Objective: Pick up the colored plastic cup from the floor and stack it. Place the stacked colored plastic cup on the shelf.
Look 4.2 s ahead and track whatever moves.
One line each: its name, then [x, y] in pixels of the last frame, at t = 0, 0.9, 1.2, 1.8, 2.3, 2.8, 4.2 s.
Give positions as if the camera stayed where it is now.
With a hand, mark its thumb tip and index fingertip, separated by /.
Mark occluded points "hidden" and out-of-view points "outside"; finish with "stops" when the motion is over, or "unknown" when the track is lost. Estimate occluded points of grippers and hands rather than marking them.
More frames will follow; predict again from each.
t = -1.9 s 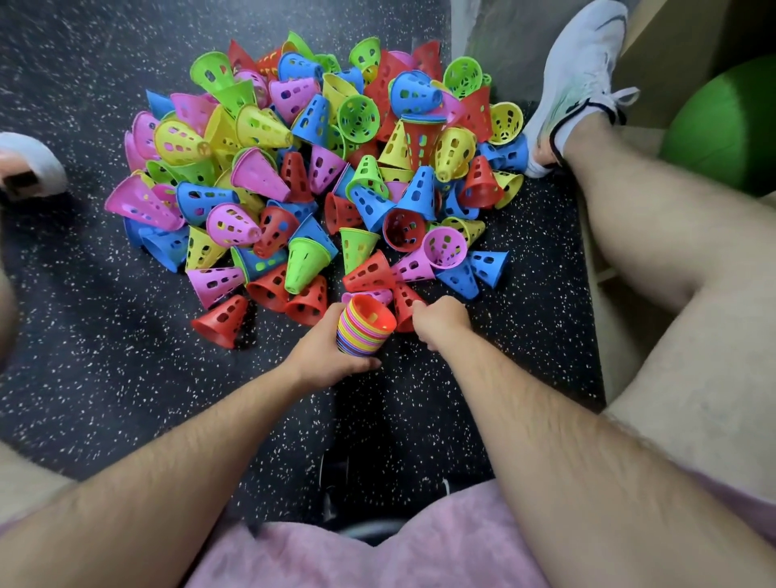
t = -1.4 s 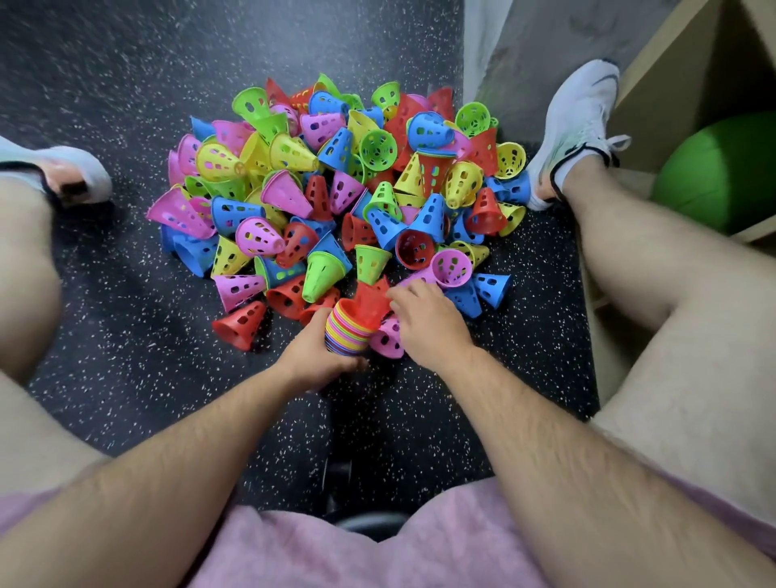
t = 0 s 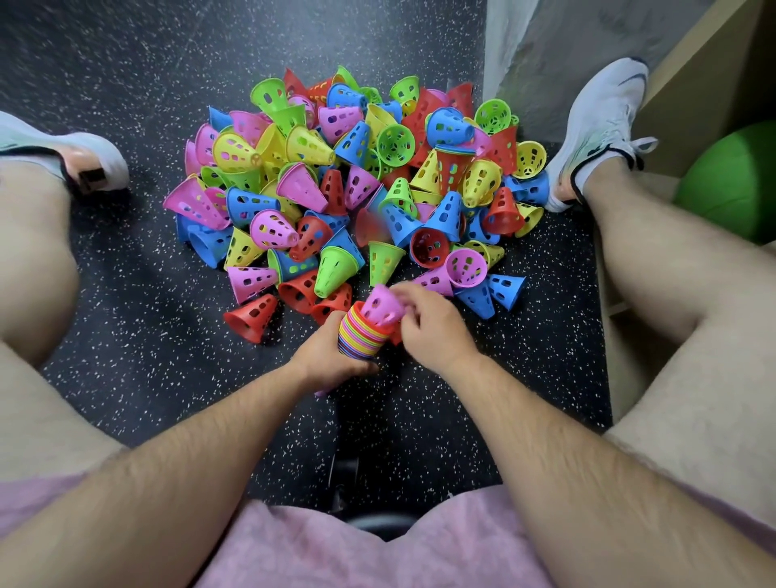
stack of multicolored cups: [363, 332] [361, 326] [374, 303] outside hidden hidden hidden
red plastic cup: [395, 333] [372, 308] [380, 282] hidden hidden hidden hidden
left hand: [380, 371]/[354, 323] [379, 365]/[355, 317] [397, 341]/[365, 293] [549, 23]/outside unknown
right hand: [410, 314]/[390, 290] [390, 310]/[384, 301] [393, 284]/[389, 279] outside unknown

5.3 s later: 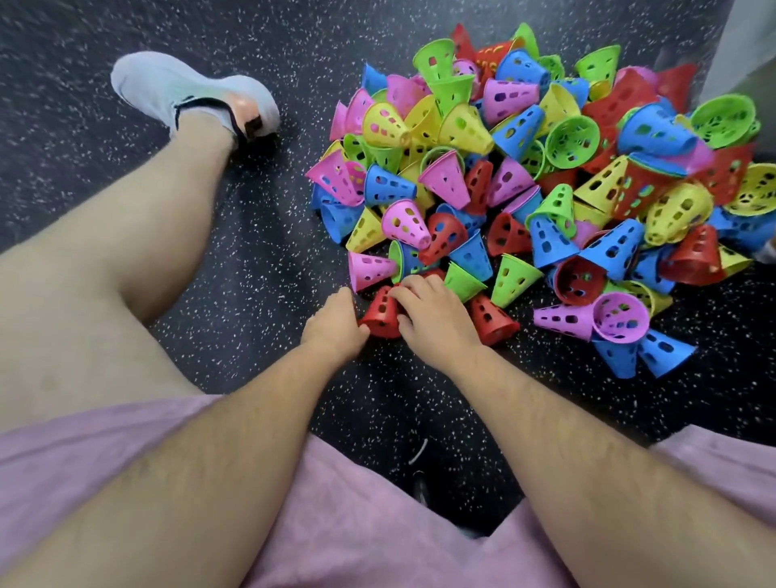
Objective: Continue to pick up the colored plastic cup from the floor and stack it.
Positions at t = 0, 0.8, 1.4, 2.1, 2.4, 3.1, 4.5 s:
red plastic cup: [381, 314] [389, 298] [377, 309] [402, 310] [421, 311] [432, 311] [422, 312]
red plastic cup: hidden hidden [414, 301] [418, 304] [431, 311] [441, 309] hidden
red plastic cup: [491, 320] [491, 320] [491, 320] [491, 320] [491, 320] [491, 320] [428, 303]
left hand: [364, 326]/[349, 308] [407, 328]/[394, 266] [392, 333]/[374, 290] [426, 328]/[403, 283] [435, 335]/[420, 287] [456, 333]/[430, 290] [438, 331]/[421, 279]
right hand: [404, 317]/[396, 293] [404, 291]/[397, 283] [443, 319]/[429, 306] [438, 290]/[431, 282] [464, 289]/[467, 270] [488, 284]/[487, 277] [421, 319]/[429, 290]

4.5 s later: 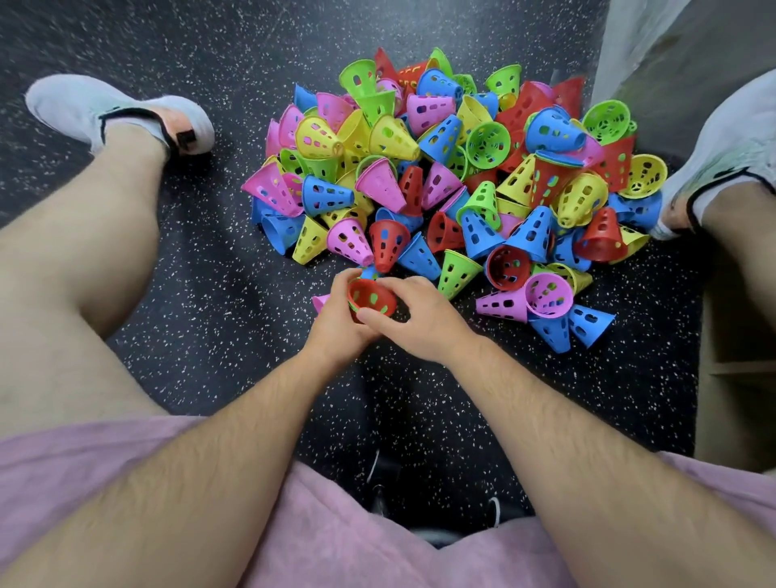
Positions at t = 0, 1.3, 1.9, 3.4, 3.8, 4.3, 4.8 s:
red plastic cup: [367, 308] [261, 325] [298, 308] [349, 294] [321, 311] [330, 301] [347, 282]
red plastic cup: [372, 298] [237, 313] [283, 296] hidden hidden hidden hidden
pink plastic cup: [320, 303] [285, 337] [333, 258] hidden hidden hidden hidden
blue cup with green cup inside: [369, 273] [369, 273] [369, 273] [353, 276] [320, 296] [329, 284] hidden
pink plastic cup: [349, 241] [349, 241] [349, 241] [349, 241] [349, 241] [341, 245] [349, 262]
left hand: [385, 324]/[364, 276] [287, 329]/[244, 302] [321, 320]/[285, 283] [380, 304]/[351, 273] [355, 315]/[318, 291] [364, 301]/[327, 281] [381, 286]/[345, 260]
right hand: [364, 310]/[371, 285] [303, 337]/[302, 329] [362, 258]/[359, 254] [379, 287]/[370, 274] [353, 269]/[317, 247] [363, 236]/[357, 233] [383, 248]/[380, 226]

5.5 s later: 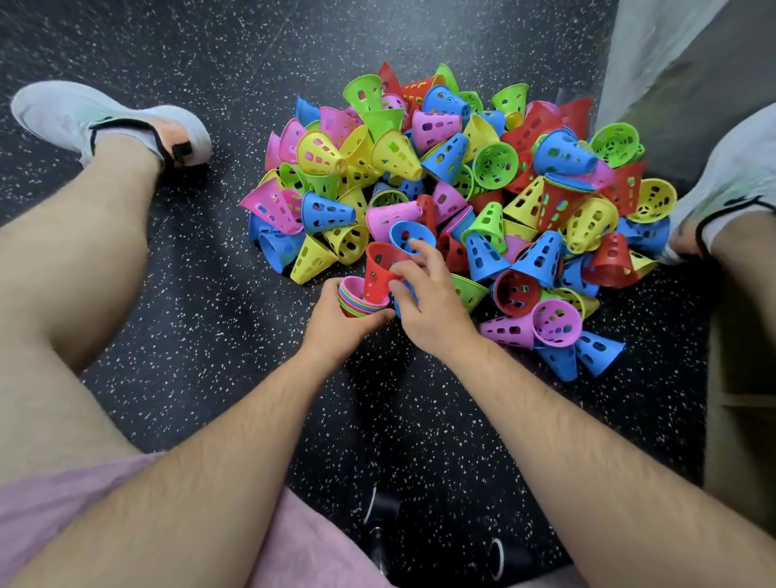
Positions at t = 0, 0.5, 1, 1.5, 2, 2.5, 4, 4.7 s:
red plastic cup: [358, 309] [362, 317] [373, 323] [410, 319] [423, 324] [446, 326] [424, 343] [430, 343]
red plastic cup: [382, 270] [369, 300] [380, 309] hidden hidden hidden hidden hidden
blue plastic cup: hidden [406, 307] [406, 286] [424, 303] [439, 311] hidden hidden hidden
green plastic cup: [468, 292] [468, 292] [461, 298] [455, 304] [462, 274] [458, 309] hidden hidden
pink plastic cup: [508, 331] [508, 331] [508, 331] [507, 332] [506, 332] [505, 333] [439, 325] hidden
blue cup with red cup inside: [484, 258] [484, 258] [484, 258] [484, 258] [484, 258] [484, 258] [461, 300] [460, 303]
blue plastic cup: [412, 238] [391, 287] stops
left hand: [393, 315]/[358, 287] [396, 324]/[360, 296] [408, 332]/[376, 301] [446, 335]/[414, 301] [463, 342]/[427, 305] [479, 348]/[449, 311] [456, 365]/[429, 329] [462, 363]/[432, 328]
right hand: [395, 283]/[391, 277] [428, 322]/[408, 303] [428, 282]/[424, 276] [468, 292]/[465, 269] [484, 266]/[480, 257] [520, 326]/[513, 311] [475, 325]/[464, 306] [491, 304]/[486, 295]

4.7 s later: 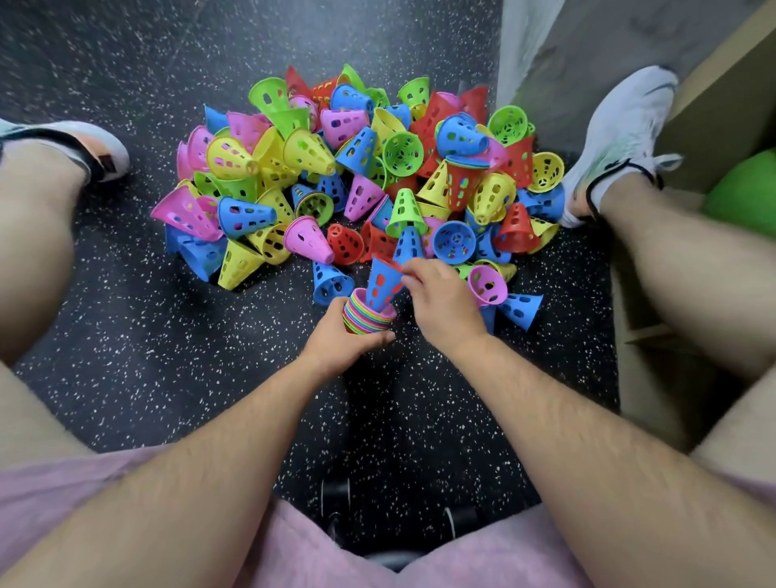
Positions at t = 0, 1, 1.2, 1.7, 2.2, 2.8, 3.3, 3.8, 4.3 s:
red plastic cup: [361, 325] [420, 317] [423, 331] [412, 331] [421, 326] [438, 315] [419, 315] [411, 283] [394, 236]
pink plastic cup: [486, 285] [433, 297] [436, 311] [423, 312] hidden hidden hidden hidden hidden
blue plastic cup: [487, 318] [474, 327] [471, 329] [470, 308] [439, 307] [459, 300] hidden hidden hidden
blue plastic cup: [521, 310] [521, 310] [521, 310] [521, 310] [519, 303] [502, 288] [431, 294] [423, 272] [410, 228]
blue plastic cup: [452, 242] [452, 242] [452, 242] [452, 242] [452, 242] [452, 242] [452, 242] [453, 240] [446, 175]
left hand: [393, 339]/[363, 312] [449, 342]/[424, 310] [453, 353]/[423, 321] [442, 352]/[410, 324] [452, 348]/[422, 315] [467, 340]/[439, 306] [453, 339]/[421, 305] [442, 298]/[412, 271] [422, 262]/[392, 229]
right hand: [407, 277]/[403, 271] [458, 300]/[451, 293] [485, 335]/[475, 306] [479, 316]/[480, 313] [501, 300]/[510, 291] [541, 297]/[535, 290] [461, 290]/[454, 282] [466, 247]/[468, 237] [460, 184]/[461, 176]

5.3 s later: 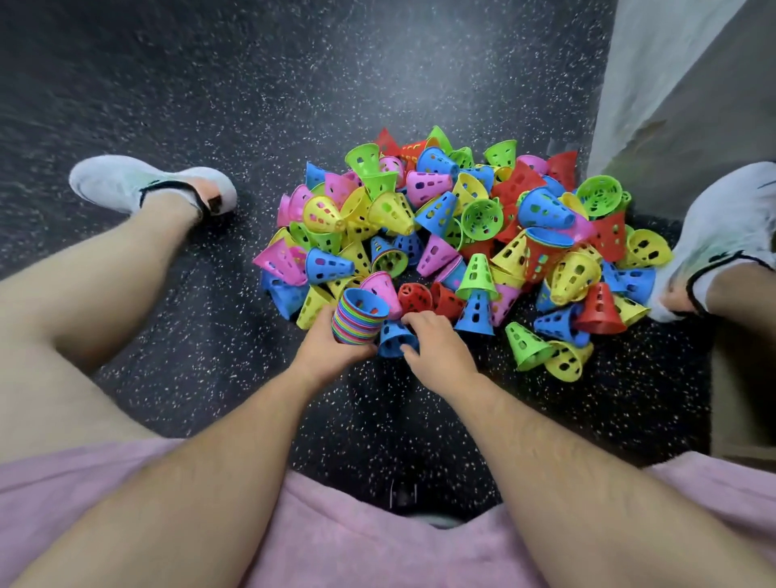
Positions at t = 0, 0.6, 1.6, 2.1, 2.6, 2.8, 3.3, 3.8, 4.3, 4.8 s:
red plastic cup: [353, 331] [357, 331] [360, 334] [355, 330] [350, 330] [349, 329] [327, 325] [260, 309] [258, 316] [267, 318]
blue plastic cup: [395, 338] [402, 291] [375, 311] hidden hidden hidden hidden hidden hidden hidden
red plastic cup: [415, 298] hidden [408, 309] [376, 286] [364, 306] [363, 305] hidden hidden hidden hidden
pink plastic cup: [382, 290] [382, 290] [382, 290] [391, 294] [398, 297] [396, 266] [328, 289] [254, 275] [253, 282] [261, 287]
pink plastic cup: [279, 262] [279, 262] [279, 262] [279, 262] [279, 262] [279, 262] [279, 262] [265, 255] [277, 259] [297, 257]
left hand: [375, 354]/[350, 328] [379, 355]/[355, 322] [378, 356]/[356, 326] [379, 351]/[353, 323] [374, 351]/[346, 325] [372, 349]/[346, 324] [357, 338]/[329, 315] [284, 319]/[253, 307] [284, 325]/[251, 317] [293, 328]/[261, 319]
right hand: [404, 344]/[403, 323] [422, 284]/[414, 275] [400, 321]/[408, 281] [367, 294]/[382, 278] [407, 298]/[404, 285] [409, 264]/[408, 263] [343, 275]/[341, 269] [271, 254]/[266, 245] [265, 250]/[263, 245] [314, 274]/[306, 266]

